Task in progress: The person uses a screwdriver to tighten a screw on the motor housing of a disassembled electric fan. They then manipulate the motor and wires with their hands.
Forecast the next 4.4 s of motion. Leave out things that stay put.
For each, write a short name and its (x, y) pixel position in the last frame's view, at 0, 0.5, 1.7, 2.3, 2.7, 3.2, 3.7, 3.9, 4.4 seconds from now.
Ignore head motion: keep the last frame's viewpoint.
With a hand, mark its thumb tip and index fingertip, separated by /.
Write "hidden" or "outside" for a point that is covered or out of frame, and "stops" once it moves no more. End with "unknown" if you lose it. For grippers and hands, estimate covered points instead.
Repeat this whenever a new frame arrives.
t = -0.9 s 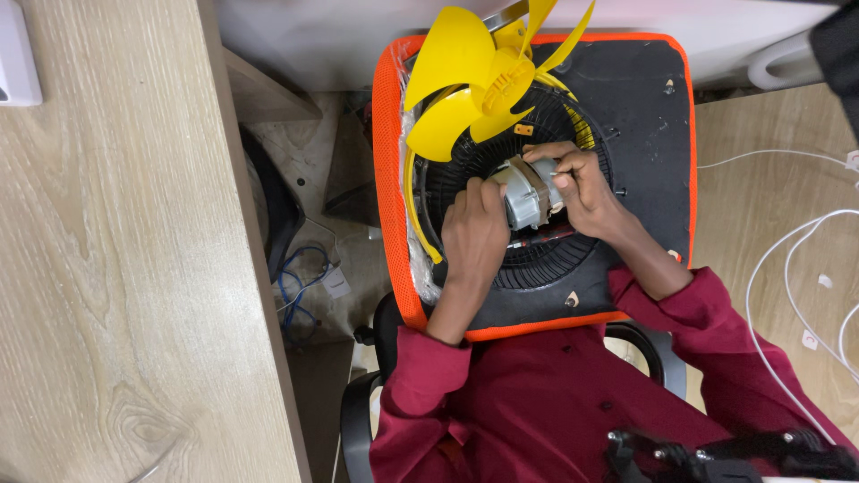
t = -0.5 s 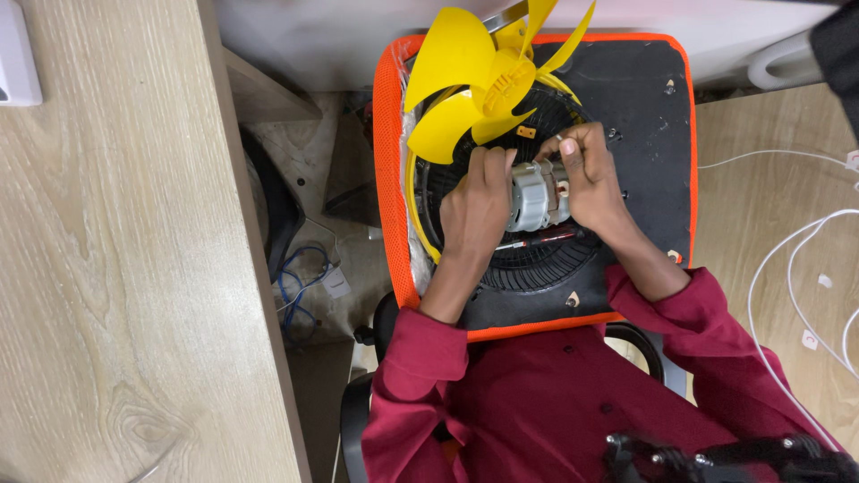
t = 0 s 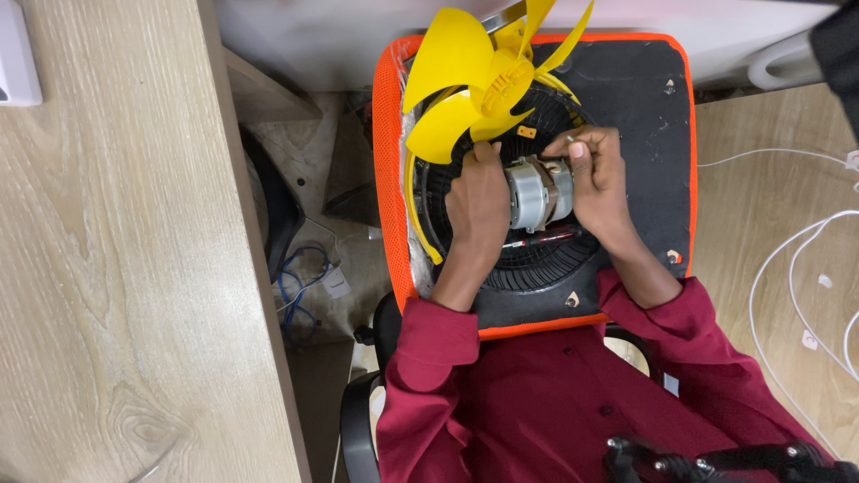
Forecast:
small metal screw: (570, 140) (571, 174) (557, 177) hidden hidden hidden hidden hidden hidden
left hand: (502, 149)/(486, 160) (506, 145)/(489, 156) (501, 148)/(487, 158) (493, 144)/(482, 149) (498, 179)/(501, 163) (507, 200)/(519, 175) (522, 187)/(524, 177) (510, 190)/(523, 175) (514, 188)/(522, 169)
right hand: (575, 142)/(574, 141) (578, 169)/(578, 162) (563, 180)/(566, 170) (563, 189)/(562, 166) (551, 198)/(551, 176) stops

